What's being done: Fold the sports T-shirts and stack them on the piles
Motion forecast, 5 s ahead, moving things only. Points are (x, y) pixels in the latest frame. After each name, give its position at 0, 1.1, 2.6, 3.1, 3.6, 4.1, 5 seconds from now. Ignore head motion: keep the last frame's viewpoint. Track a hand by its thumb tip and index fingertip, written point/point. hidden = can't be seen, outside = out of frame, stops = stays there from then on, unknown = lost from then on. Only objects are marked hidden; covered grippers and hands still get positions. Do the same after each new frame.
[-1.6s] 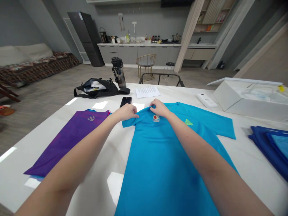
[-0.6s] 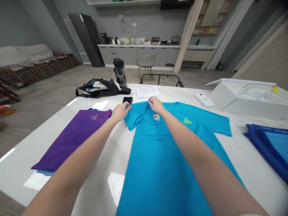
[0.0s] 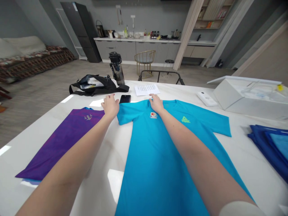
turquoise sports T-shirt: (164, 149) (168, 143) (175, 156) (181, 168) (180, 170) (185, 189) (173, 164)
left hand: (118, 100)/(117, 96) (164, 104)/(160, 99) (167, 181)/(165, 159) outside/(147, 204) outside outside (152, 164)/(145, 144)
right hand: (151, 99)/(149, 96) (179, 107)/(182, 103) (188, 172)/(188, 153) outside/(220, 214) outside outside (202, 171)/(202, 154)

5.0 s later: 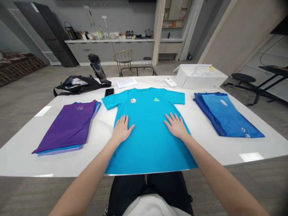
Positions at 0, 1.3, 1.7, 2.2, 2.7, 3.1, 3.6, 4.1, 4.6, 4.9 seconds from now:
turquoise sports T-shirt: (148, 123) (152, 123) (155, 127) (156, 126) (152, 123) (146, 126) (142, 123) (140, 124) (141, 128) (140, 126)
left hand: (134, 125)/(129, 116) (154, 106)/(153, 101) (159, 90)/(159, 88) (159, 88)/(159, 88) (150, 85)/(149, 86) (146, 102)/(142, 102) (141, 85)/(139, 87) (134, 95)/(135, 92) (144, 109)/(146, 105) (148, 119)/(151, 115)
right hand: (165, 121)/(166, 114) (160, 105)/(162, 100) (181, 92)/(181, 91) (183, 92)/(184, 93) (152, 86)/(152, 89) (153, 90)/(152, 89) (155, 82)/(156, 83) (149, 88)/(150, 86) (148, 108)/(147, 105) (156, 123)/(154, 120)

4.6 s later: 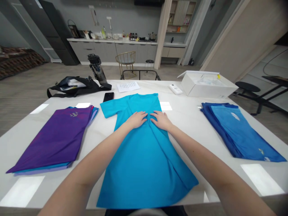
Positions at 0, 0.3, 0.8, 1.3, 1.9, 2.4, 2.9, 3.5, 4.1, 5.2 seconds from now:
turquoise sports T-shirt: (142, 141) (142, 140) (142, 141) (143, 149) (142, 147) (142, 146) (142, 143) (143, 141) (142, 137) (139, 138)
left hand: (146, 119)/(148, 114) (151, 133)/(155, 127) (165, 169)/(168, 163) (180, 189)/(184, 178) (155, 207)/(158, 203) (158, 206)/(157, 195) (150, 143)/(151, 137) (136, 101)/(135, 99) (127, 98)/(126, 97) (129, 95)/(125, 99)
right hand: (151, 119)/(150, 114) (160, 138)/(157, 133) (177, 172)/(177, 164) (187, 196)/(188, 193) (193, 208)/(182, 202) (184, 205)/(181, 195) (163, 143)/(160, 139) (159, 98)/(161, 95) (152, 93)/(154, 91) (137, 94)/(137, 93)

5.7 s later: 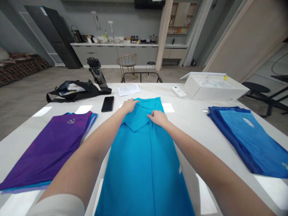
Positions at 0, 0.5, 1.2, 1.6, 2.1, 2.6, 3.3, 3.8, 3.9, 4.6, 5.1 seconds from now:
turquoise sports T-shirt: (144, 150) (144, 148) (151, 144) (151, 142) (152, 141) (153, 151) (152, 156) (154, 168) (153, 164) (157, 167) (156, 162)
left hand: (134, 105)/(138, 102) (134, 95)/(134, 97) (136, 99)/(135, 101) (136, 98)/(134, 100) (133, 97)/(133, 96) (143, 126)/(143, 126) (139, 184)/(137, 182) outside outside outside outside
right hand: (147, 115)/(152, 118) (152, 104)/(154, 108) (160, 105)/(160, 101) (159, 105)/(161, 104) (160, 106)/(160, 104) (148, 131)/(145, 130) (151, 163)/(148, 160) (160, 207)/(151, 204) (168, 208)/(158, 203) outside outside

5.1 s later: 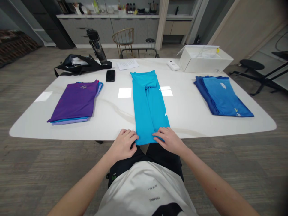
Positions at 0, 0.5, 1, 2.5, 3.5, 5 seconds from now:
turquoise sports T-shirt: (149, 103) (149, 104) (149, 105) (149, 107) (148, 97) (146, 85)
left hand: (135, 142)/(140, 140) (135, 142)/(138, 141) (138, 141)/(139, 139) (129, 134)/(138, 130) (139, 108)/(136, 107) (132, 70)/(133, 65)
right hand: (155, 138)/(153, 136) (156, 139)/(156, 138) (152, 142)/(153, 137) (175, 134)/(169, 133) (159, 110)/(163, 111) (154, 68)/(153, 66)

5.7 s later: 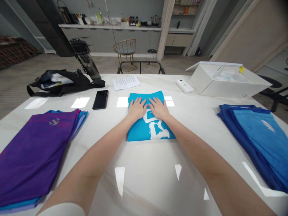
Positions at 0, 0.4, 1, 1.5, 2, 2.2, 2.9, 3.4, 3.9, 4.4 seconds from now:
turquoise sports T-shirt: (149, 116) (149, 115) (149, 118) (150, 123) (154, 170) (152, 156) (153, 157) (187, 177) hidden outside
left hand: (147, 105)/(145, 100) (148, 113)/(149, 106) (146, 135)/(145, 123) (128, 146)/(131, 145) (128, 195)/(132, 184) (127, 133)/(123, 127) (135, 128)/(131, 125) (170, 131)/(165, 129) unknown
right hand: (150, 104)/(150, 98) (152, 110)/(151, 104) (161, 132)/(161, 121) (177, 143)/(173, 141) (191, 192)/(189, 191) (172, 138)/(174, 133) (162, 125)/(163, 124) (249, 157)/(232, 146) unknown

